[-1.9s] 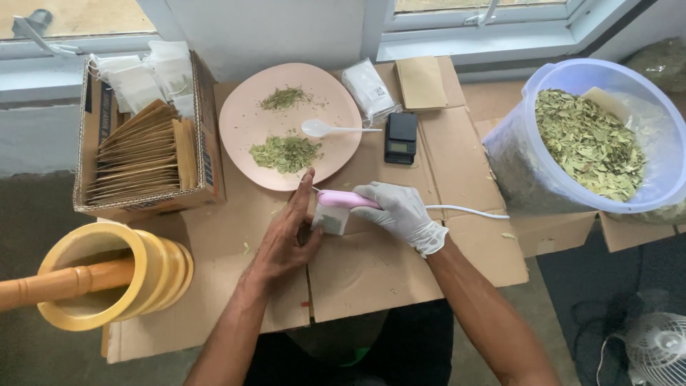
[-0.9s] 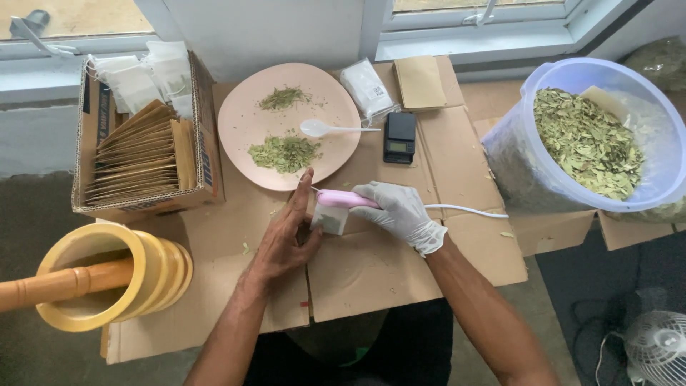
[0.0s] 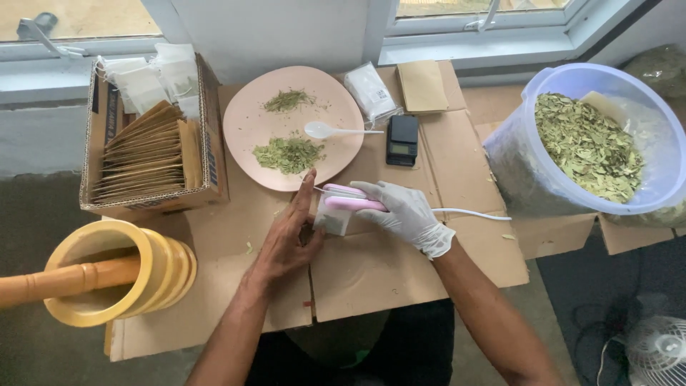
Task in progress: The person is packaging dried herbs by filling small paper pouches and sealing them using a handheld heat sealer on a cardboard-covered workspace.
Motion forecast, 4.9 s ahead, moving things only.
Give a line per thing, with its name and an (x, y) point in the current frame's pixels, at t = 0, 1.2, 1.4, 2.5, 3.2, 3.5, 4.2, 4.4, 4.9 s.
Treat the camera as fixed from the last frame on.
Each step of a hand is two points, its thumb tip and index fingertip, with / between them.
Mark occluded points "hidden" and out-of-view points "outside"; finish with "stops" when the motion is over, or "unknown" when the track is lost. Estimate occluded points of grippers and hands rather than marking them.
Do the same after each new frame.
pink handheld heat sealer: (364, 202) (394, 201) (393, 201) (406, 198) stops
white herb-filled tea bag: (332, 217) (327, 206) (327, 205) (326, 206) (323, 206) (331, 201) (348, 223) (351, 225) (361, 204)
brown paper pouch: (422, 85) (422, 85) (422, 85) (422, 85) (428, 83) (399, 95) (331, 245) (338, 239) (338, 239)
left hand: (323, 230)/(313, 178) (312, 224)/(294, 169) (312, 223)/(295, 169) (313, 226)/(295, 173) (313, 222)/(292, 174) (317, 218)/(294, 166) (326, 235)/(323, 174) (327, 239)/(329, 175) (327, 238)/(321, 173)
right hand: (360, 209)/(354, 184) (388, 218)/(389, 178) (387, 214)/(391, 177) (428, 120)/(425, 97) (460, 69)/(449, 67) (431, 86)/(424, 80) (353, 199)/(343, 194) (357, 195)/(349, 190) (363, 194)/(358, 182)

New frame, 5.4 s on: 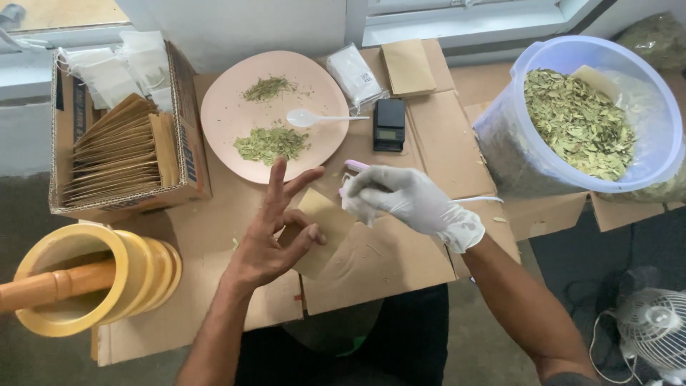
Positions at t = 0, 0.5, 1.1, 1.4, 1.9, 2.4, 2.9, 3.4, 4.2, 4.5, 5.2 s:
white herb-filled tea bag: (359, 204) (352, 243) (345, 238) (349, 238) (358, 239) (360, 240) hidden hidden (362, 238) (361, 200) (382, 188)
brown paper pouch: (324, 228) (327, 228) (325, 225) (334, 223) (334, 227) (338, 229) (342, 234) (337, 232) (336, 225) (338, 221) (333, 221)
left hand: (312, 230)/(276, 156) (321, 234)/(299, 158) (339, 242)/(344, 198) (338, 243)/(341, 200) (332, 251)/(348, 198) (320, 243)/(348, 197) (321, 259)/(350, 202) (329, 250)/(344, 194) (346, 252)/(332, 187) (351, 248)/(330, 179) (352, 245)/(322, 176)
right hand: (353, 179)/(343, 177) (341, 221)/(338, 214) (320, 220)/(332, 220) (325, 203)/(336, 219) (335, 216)/(331, 211) (334, 231)/(327, 219) (340, 230)/(333, 217) (348, 228)/(342, 217) (353, 222)/(344, 210) (351, 219)/(344, 198) (376, 189)/(379, 166)

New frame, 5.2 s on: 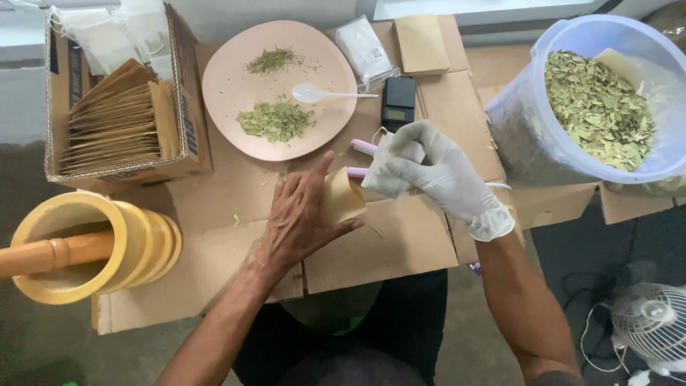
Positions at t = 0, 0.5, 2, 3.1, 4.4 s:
white herb-filled tea bag: (390, 168) (383, 171) (365, 166) (355, 170) (354, 183)
left hand: (357, 226)/(328, 153) (360, 226)/(329, 152) (364, 213)/(324, 145) (354, 203)/(319, 152) (333, 204)/(330, 165)
right hand: (384, 169)/(388, 145) (366, 165)/(369, 120) (347, 177)/(354, 154) (354, 166)/(344, 158) (347, 193)/(333, 184)

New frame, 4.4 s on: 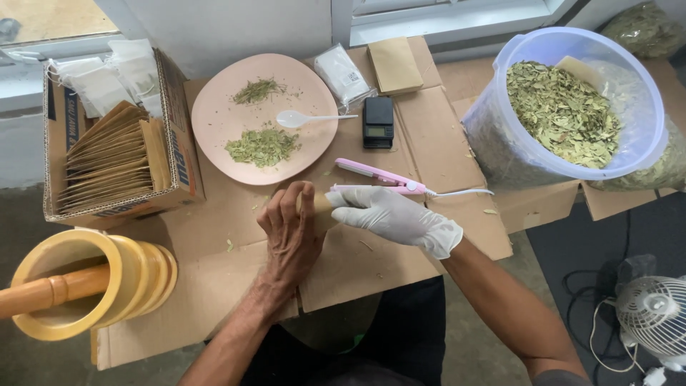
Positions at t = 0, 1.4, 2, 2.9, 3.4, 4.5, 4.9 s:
brown paper pouch: (320, 211) (324, 209) (319, 194) (317, 202) (317, 209) (320, 206) (315, 215)
left hand: (321, 221)/(312, 184) (325, 221)/(321, 186) (291, 198)/(289, 185) (307, 209)/(302, 198) (317, 219)/(308, 193) (297, 202)/(313, 181) (289, 203)/(305, 181)
right hand: (329, 210)/(317, 202) (316, 235)/(311, 220) (339, 203)/(325, 184) (344, 209)/(338, 192) (350, 213)/(342, 201) (331, 214)/(328, 195) (340, 222)/(333, 214)

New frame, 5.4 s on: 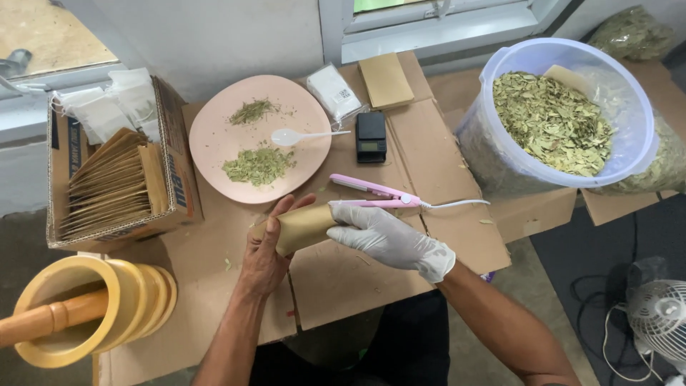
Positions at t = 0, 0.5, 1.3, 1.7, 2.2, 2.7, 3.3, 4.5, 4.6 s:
brown paper pouch: (302, 228) (308, 228) (309, 230) (312, 231) (305, 229) (302, 232) (297, 231) (290, 221) (289, 218)
left hand: (271, 218)/(287, 193) (276, 219)/(295, 197) (270, 221)/(287, 198) (271, 220)/(287, 198) (309, 236)/(309, 203) (316, 253)/(319, 222) (310, 240)/(304, 249) (297, 228)/(297, 231) (295, 225)/(295, 230)
right hand: (331, 235)/(321, 222) (320, 238)/(318, 226) (326, 238)/(323, 230) (319, 239)/(305, 221) (325, 238)/(313, 222) (315, 240)/(304, 228) (312, 236)/(302, 227) (322, 201)/(317, 190) (325, 203)/(319, 196)

